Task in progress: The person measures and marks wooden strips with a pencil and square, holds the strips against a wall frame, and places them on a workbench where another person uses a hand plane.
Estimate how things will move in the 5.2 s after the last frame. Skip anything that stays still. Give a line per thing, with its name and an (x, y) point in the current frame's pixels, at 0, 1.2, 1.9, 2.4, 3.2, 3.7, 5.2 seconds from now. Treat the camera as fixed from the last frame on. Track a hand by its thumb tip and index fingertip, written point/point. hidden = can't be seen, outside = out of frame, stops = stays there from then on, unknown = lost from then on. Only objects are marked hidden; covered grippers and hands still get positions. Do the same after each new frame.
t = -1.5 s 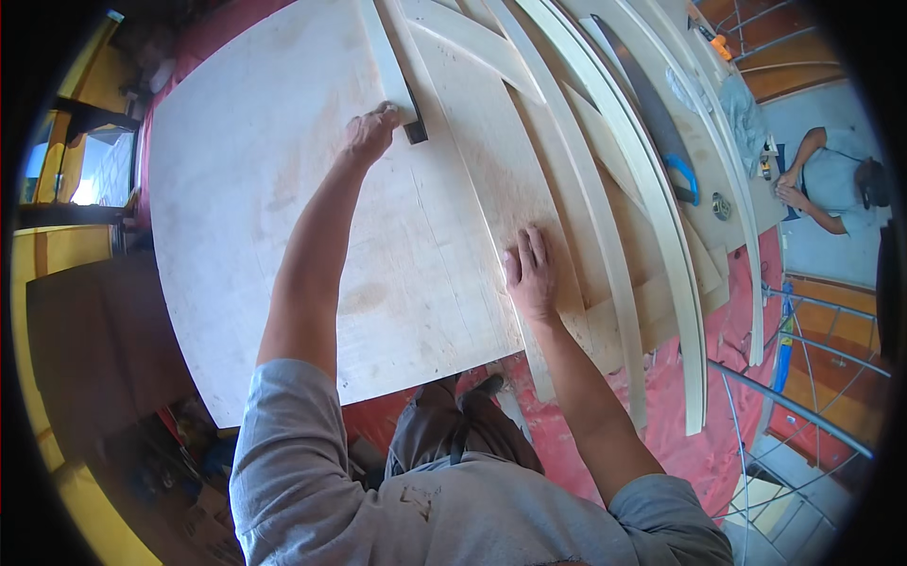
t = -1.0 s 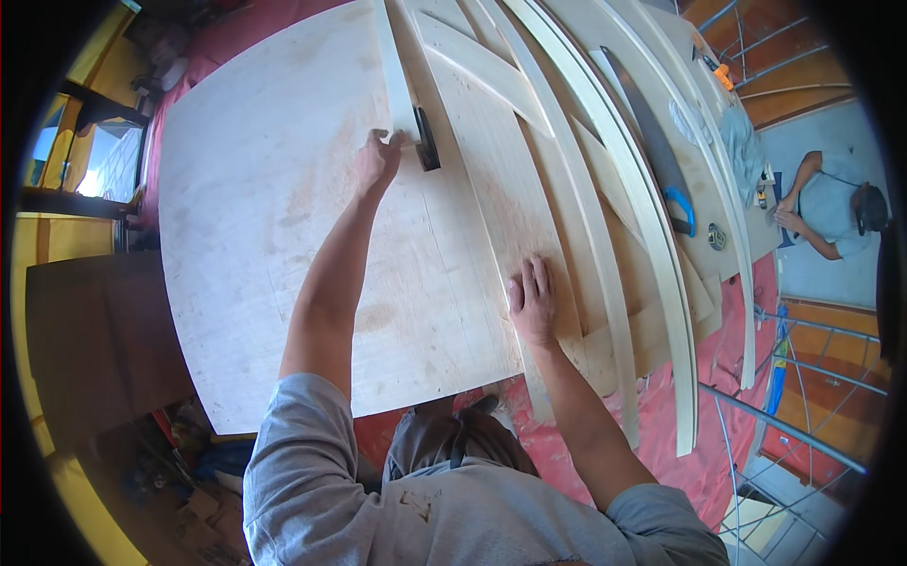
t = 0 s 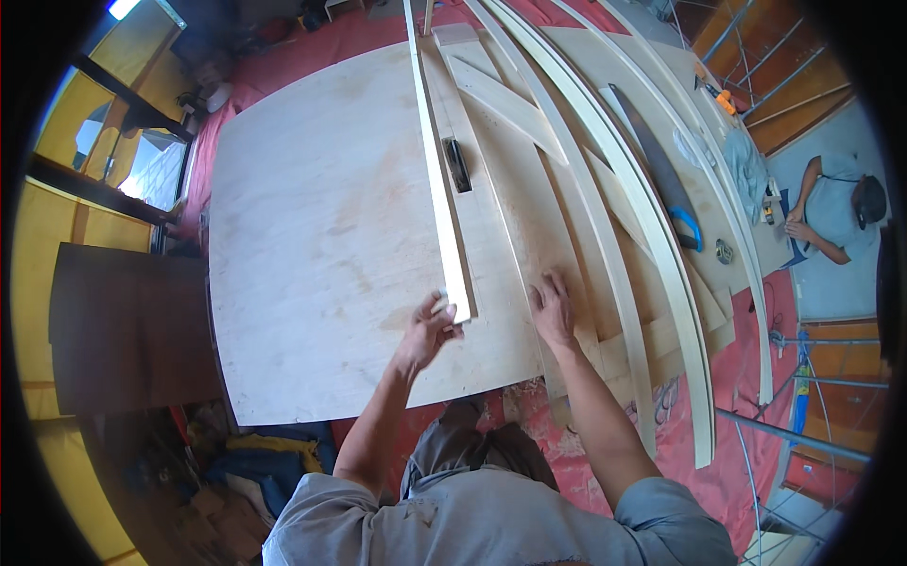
long pale wooden strip: (427, 120) (514, 419) (423, 400) (376, 369) (391, 415) (397, 399) (405, 412)
left hand: (452, 306)/(456, 295) (505, 401)/(537, 403) (448, 401)/(447, 399) (391, 371)/(383, 374) (395, 411)/(387, 425) (394, 397)/(394, 416) (402, 416)/(409, 429)
right hand: (532, 290)/(544, 276) (524, 510)/(523, 486) (563, 495)/(561, 495) (579, 463)/(576, 461) (577, 409)/(578, 409) (580, 427)/(575, 432) (548, 442)/(553, 440)

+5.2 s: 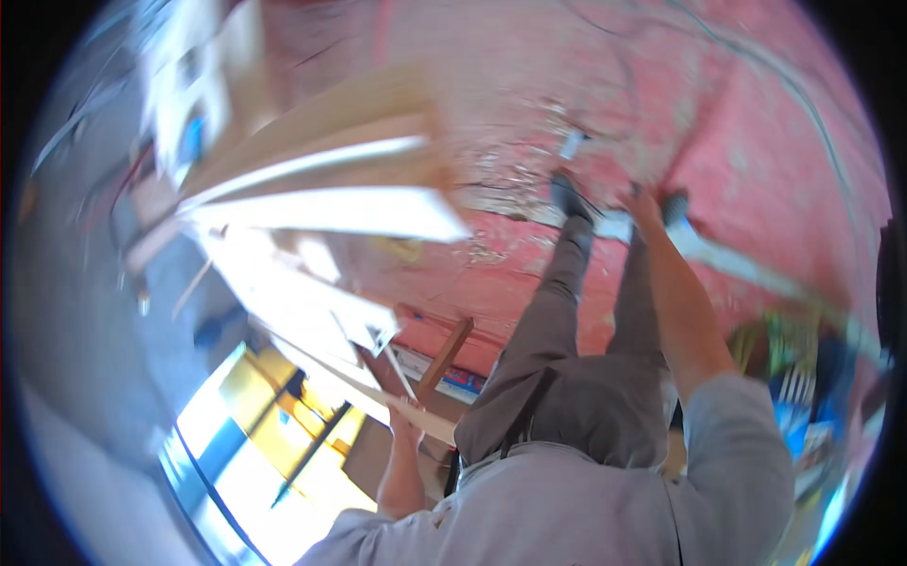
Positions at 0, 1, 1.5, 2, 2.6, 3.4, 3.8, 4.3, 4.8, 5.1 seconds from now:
long pale wooden strip: (383, 398) (340, 408) (316, 450) (330, 423) (334, 373) outside outside outside outside outside
left hand: (385, 400)/(406, 397) (363, 397)/(382, 387) (372, 423)/(385, 385) (339, 359)/(329, 336) (305, 426)/(312, 406) outside outside outside outside outside
right hand: (622, 197)/(629, 184) (524, 417)/(533, 362) outside/(554, 561) unknown

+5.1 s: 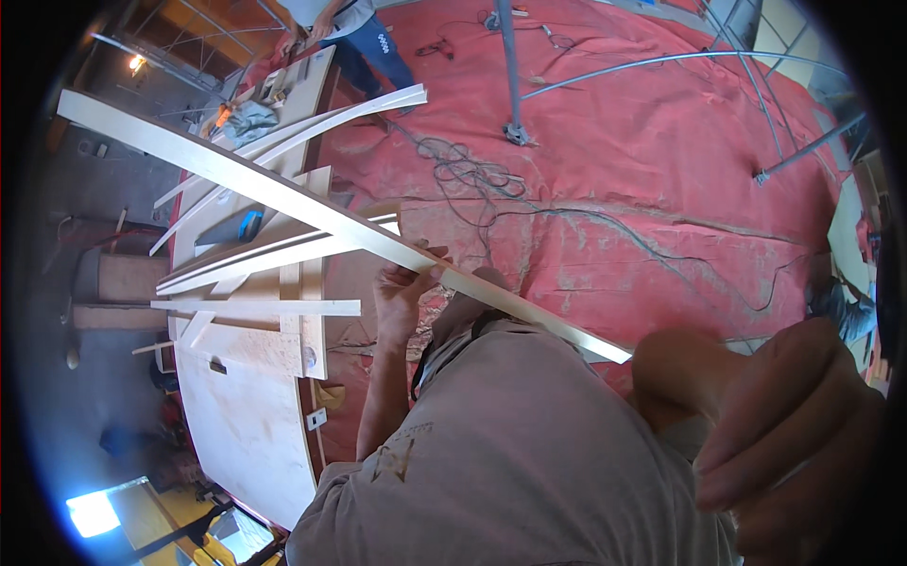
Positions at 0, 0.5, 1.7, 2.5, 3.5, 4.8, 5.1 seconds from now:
long pale wooden strip: (422, 262) (440, 168) outside outside outside outside outside
left hand: (437, 271)/(429, 246) (458, 178)/(452, 159) outside outside outside outside outside

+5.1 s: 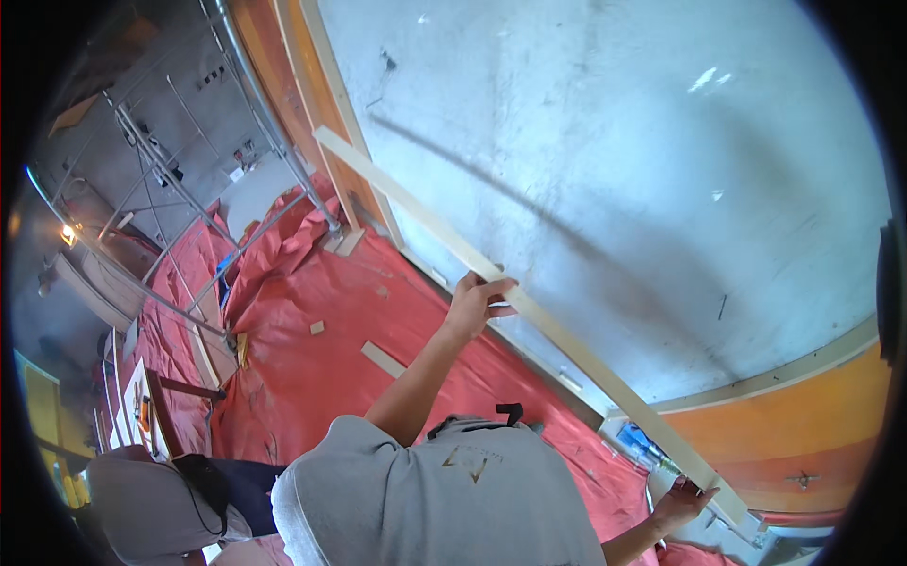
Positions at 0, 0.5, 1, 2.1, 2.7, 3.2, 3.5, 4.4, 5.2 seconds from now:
long pale wooden strip: (512, 291) (529, 265) (533, 240) (534, 222) (531, 219) (524, 215) (534, 211) (594, 235) (610, 245)
left hand: (509, 279)/(504, 269) (529, 254)/(525, 252) (537, 230)/(533, 228) (529, 206)/(529, 207) (524, 200)/(524, 202) (513, 193)/(513, 196) (507, 191)/(513, 193) (488, 168)/(496, 171) (494, 160)/(505, 166)
right hand: (717, 489)/(713, 472) (714, 445)/(710, 434) (720, 423)/(714, 416) (729, 401)/(724, 392) (730, 393)/(724, 384) (724, 383)/(718, 375) (716, 387)/(711, 375) (726, 349)/(713, 342) (731, 351)/(718, 343)

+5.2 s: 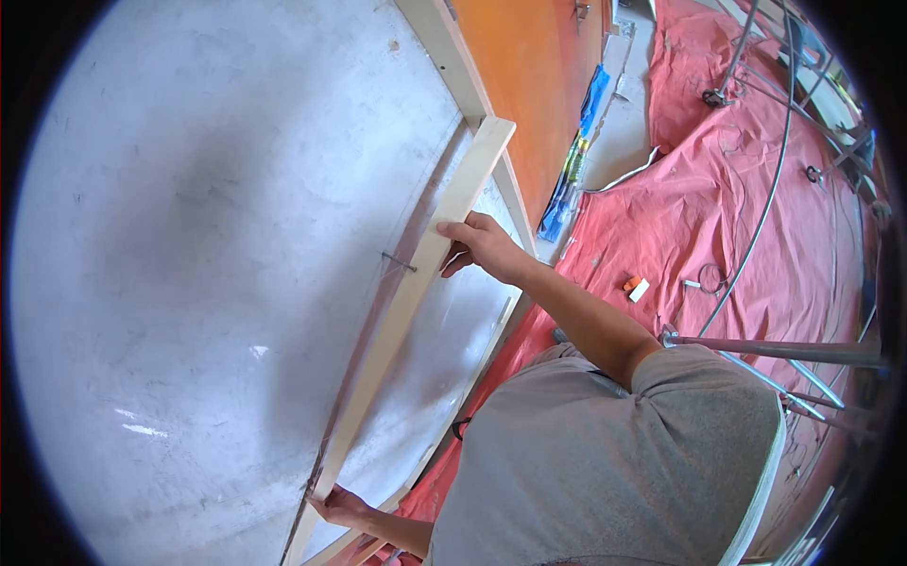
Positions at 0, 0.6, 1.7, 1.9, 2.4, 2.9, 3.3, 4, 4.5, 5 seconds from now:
long pale wooden strip: (354, 408) (340, 468) (346, 474) (342, 448) (357, 420) (354, 422) (350, 425) (346, 412) (344, 410) (334, 434)
left hand: (307, 500)/(308, 484) (317, 493)/(319, 486) (319, 496)/(326, 491) (320, 490)/(322, 478) (308, 510)/(309, 492) (309, 508)/(309, 501) (303, 515)/(306, 507) (300, 511)/(301, 512) (306, 523)/(308, 514) (321, 501)/(323, 489)
right hand: (441, 225)/(433, 238) (466, 210)/(456, 219) (469, 210)/(456, 221) (471, 239)/(461, 220) (442, 235)/(432, 248) (432, 240)/(425, 252) (430, 229)/(421, 246) (433, 167)/(433, 191) (440, 155)/(439, 185) (450, 175)/(433, 208)

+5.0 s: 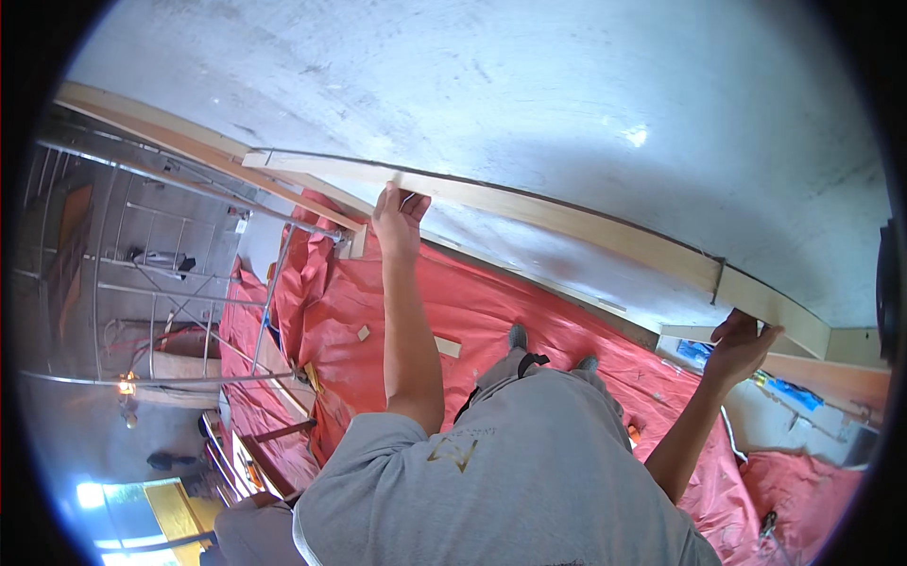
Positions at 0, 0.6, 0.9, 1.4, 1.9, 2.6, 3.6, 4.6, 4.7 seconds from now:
long pale wooden strip: (496, 200) (443, 178) (393, 170) (363, 157) (338, 169) (322, 167) (314, 146) (250, 153) (250, 151)
left hand: (388, 183)/(404, 181) (404, 176)/(420, 175) (397, 220)/(414, 216) (354, 276)/(368, 278) (287, 228)/(301, 228) (250, 162)/(263, 158) (245, 155)/(253, 150) (235, 161)/(248, 148) (234, 162)/(247, 148)
right hand: (783, 329)/(754, 300) (549, 251)/(539, 254) (465, 205)/(463, 204) (467, 182)/(461, 194) (350, 180)/(353, 187) (343, 176)/(348, 175) (322, 162)/(326, 172) stops

